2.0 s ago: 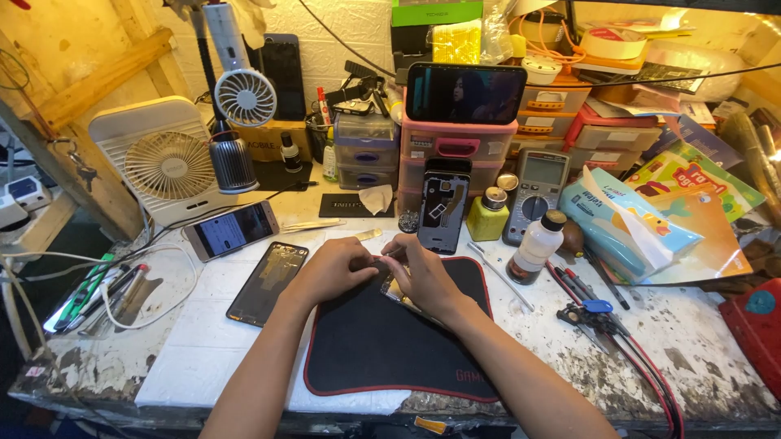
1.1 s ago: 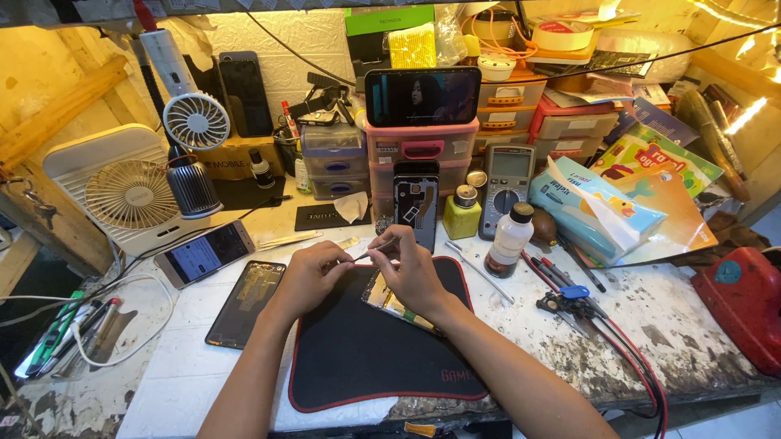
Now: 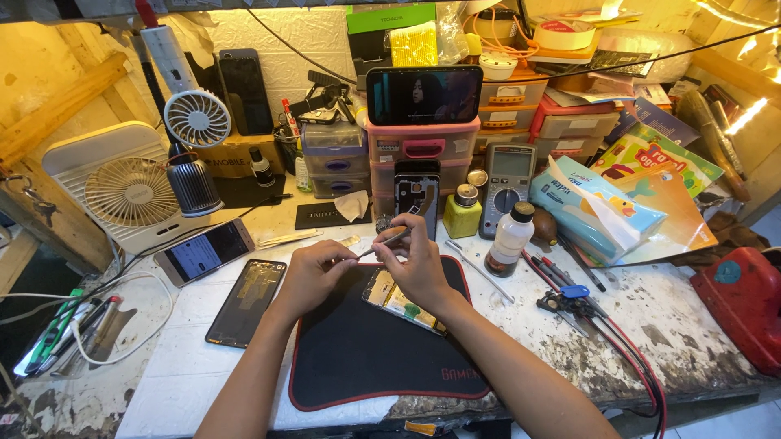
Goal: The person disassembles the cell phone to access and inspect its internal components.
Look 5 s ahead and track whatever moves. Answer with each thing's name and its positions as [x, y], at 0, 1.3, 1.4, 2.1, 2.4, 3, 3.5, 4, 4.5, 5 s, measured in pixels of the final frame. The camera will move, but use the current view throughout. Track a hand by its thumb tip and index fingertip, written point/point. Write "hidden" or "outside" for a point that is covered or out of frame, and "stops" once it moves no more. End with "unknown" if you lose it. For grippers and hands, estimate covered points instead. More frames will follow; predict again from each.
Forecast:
right hand: [377, 246]/[393, 224] [371, 286]/[371, 272] [372, 287]/[371, 271] [366, 285]/[364, 265] [371, 287]/[358, 270] [359, 283]/[356, 261] [359, 290]/[356, 263] [362, 291]/[353, 255] [367, 291]/[359, 261] [371, 283]/[363, 262]

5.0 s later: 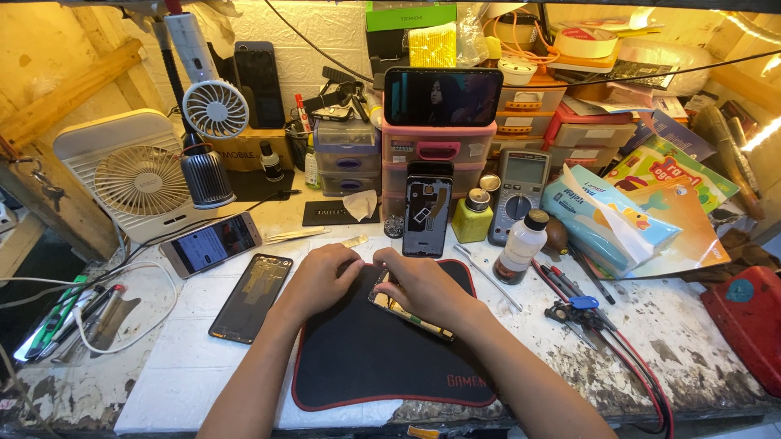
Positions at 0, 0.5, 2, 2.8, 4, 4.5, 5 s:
small silver screwdriver: hidden hidden [356, 293] [366, 287] [338, 251] [356, 267] [352, 264]
left hand: [363, 261]/[363, 261] [363, 261]/[363, 261] [356, 295]/[368, 286] [368, 283]/[357, 291] [331, 262]/[349, 248] [349, 269]/[356, 249] [244, 280]/[237, 271]
right hand: [382, 285]/[375, 264] [383, 287]/[377, 267] [365, 312]/[372, 298] [379, 288]/[376, 277] [387, 310]/[403, 292] [384, 339]/[402, 293] [384, 339]/[404, 296]

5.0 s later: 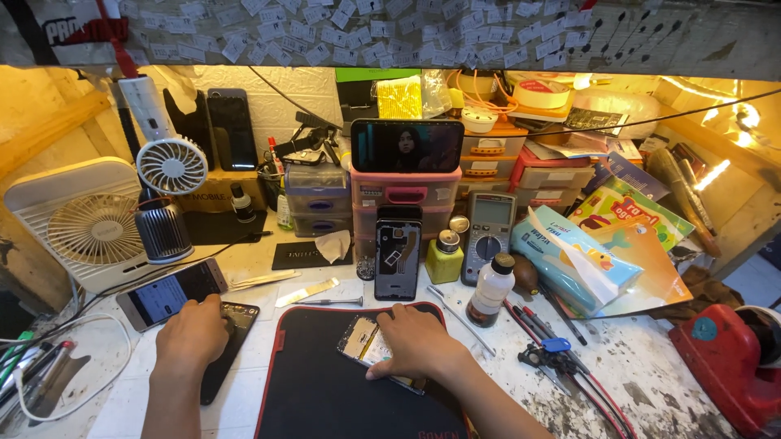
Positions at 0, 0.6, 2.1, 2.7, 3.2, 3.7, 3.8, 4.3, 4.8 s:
opened phone body with battery: [382, 354] [380, 352] [385, 304] [372, 303] [366, 305] [365, 301] [367, 304] [389, 287] [386, 296]
black detached phone panel: [223, 348] [223, 349] [294, 296] [330, 323] [329, 329] [326, 322] [325, 322] [307, 271] [336, 298]
left hand: [222, 321]/[215, 312] [209, 330]/[211, 315] [288, 279]/[290, 258] [343, 314]/[322, 257] [348, 317]/[332, 263] [335, 330]/[332, 267] [335, 331]/[331, 269] [327, 264]/[323, 228] [343, 276]/[341, 254]
right hand: [367, 380]/[387, 333] [368, 380]/[386, 330] [382, 304]/[377, 288] [371, 300]/[362, 284] [365, 301]/[362, 284] [369, 313]/[370, 277] [372, 317]/[373, 278] [387, 296]/[402, 253] [391, 308]/[398, 262]

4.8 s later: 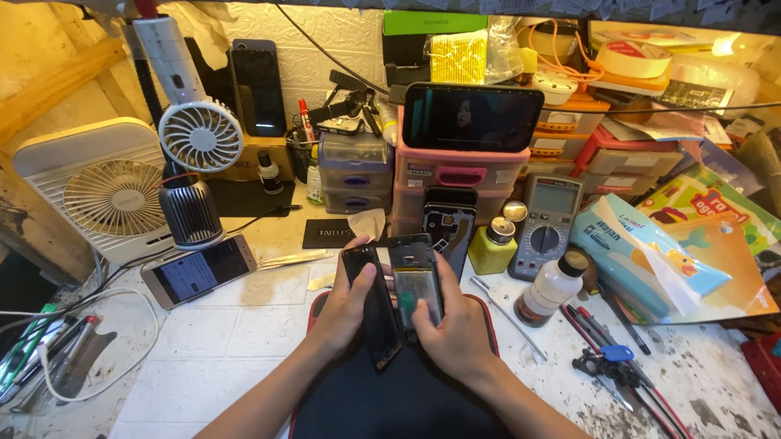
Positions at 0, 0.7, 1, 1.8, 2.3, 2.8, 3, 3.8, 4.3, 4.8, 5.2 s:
opened phone body with battery: [417, 289] [408, 296] [401, 296] [381, 306] [375, 308] [350, 288] [352, 283] [354, 287] [354, 286] [357, 293] [361, 307]
black detached phone panel: [372, 305] [380, 307] [381, 306] [372, 302] [367, 304] [348, 287] [350, 282] [352, 285] [351, 284] [355, 292] [359, 307]
left hand: [372, 265]/[369, 238] [389, 276]/[378, 241] [396, 282]/[378, 241] [390, 278]/[370, 238] [375, 273]/[369, 234] [340, 246]/[376, 241] [348, 247]/[363, 240] [344, 243]/[355, 247] [349, 247]/[354, 244] [359, 257]/[364, 252] [359, 278]/[373, 278]
right hand: [422, 303]/[432, 252] [408, 310]/[419, 259] [404, 317]/[409, 264] [378, 345]/[383, 278] [370, 337]/[374, 285] [383, 312]/[383, 345] [387, 306]/[388, 338] [382, 323]/[385, 342] [384, 322]/[387, 351] [380, 332]/[402, 351] [380, 354]/[414, 371]

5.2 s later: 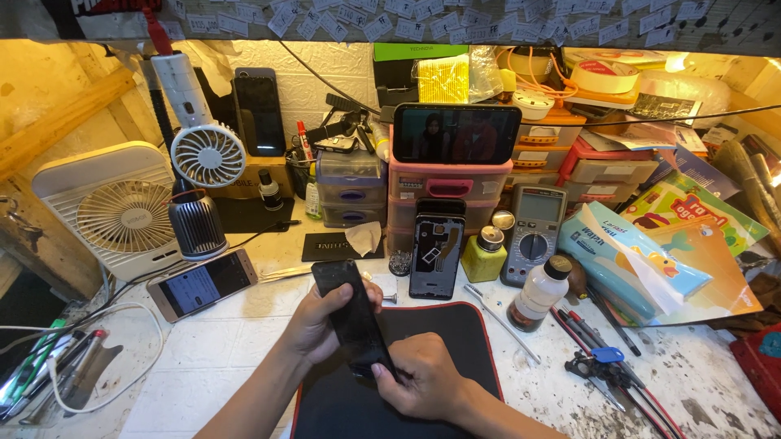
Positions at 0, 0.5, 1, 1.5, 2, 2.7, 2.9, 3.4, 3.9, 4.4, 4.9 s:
opened phone body with battery: [355, 320] [349, 331] [347, 326] [356, 304] [364, 310] [367, 296] [366, 295] [377, 303] [384, 290] [382, 290] [388, 283]
black detached phone panel: [353, 320] [345, 331] [343, 326] [353, 304] [361, 310] [365, 296] [364, 295] [375, 303] [383, 290] [381, 290] [387, 283]
left hand: [352, 290]/[366, 291] [337, 294]/[349, 287] [329, 280]/[340, 272] [344, 275]/[356, 255] [372, 291]/[378, 281] [354, 275]/[367, 260] [353, 274]/[365, 259] [372, 292]/[381, 286] [386, 307]/[401, 310] [386, 307]/[396, 322] [395, 319]/[366, 354]
right hand: [374, 365]/[408, 381] [370, 374]/[403, 385] [370, 367]/[403, 380] [386, 333]/[405, 358] [388, 324]/[409, 347] [371, 345]/[391, 368] [374, 343]/[393, 364] [383, 336]/[385, 349] [390, 323]/[389, 341] [391, 322]/[390, 337] [402, 311]/[398, 339]

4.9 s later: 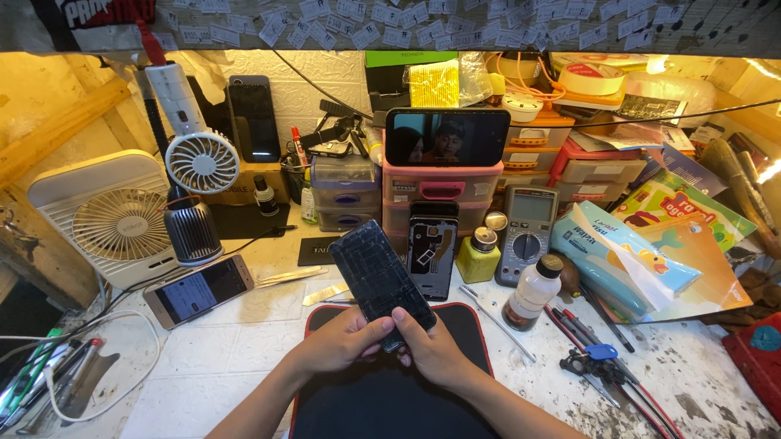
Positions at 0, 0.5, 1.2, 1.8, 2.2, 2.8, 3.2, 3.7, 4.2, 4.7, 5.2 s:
opened phone body with battery: [383, 285] [377, 295] [375, 296] [373, 297] [370, 301] [364, 308] [366, 311] [364, 313] [363, 315] [365, 315] [367, 306]
black detached phone panel: [382, 285] [376, 295] [373, 296] [372, 297] [368, 301] [363, 308] [365, 311] [362, 313] [360, 315] [361, 316] [363, 307]
left hand: [390, 321]/[362, 356] [366, 290]/[360, 320] [357, 283]/[378, 287] [355, 278]/[377, 293] [321, 260]/[342, 292] [298, 251]/[336, 277] [322, 253]/[339, 277] [330, 257]/[343, 272] [337, 261]/[346, 265] [337, 263]/[343, 267] [328, 257]/[345, 265]
right hand: [397, 313]/[394, 341] [389, 320]/[383, 340] [388, 322]/[380, 338] [386, 325]/[382, 348] [385, 327]/[381, 346] [378, 332]/[385, 357] [373, 335]/[387, 362] [369, 341]/[392, 363] [370, 341]/[390, 364] [368, 347]/[402, 362] [372, 339]/[393, 360]

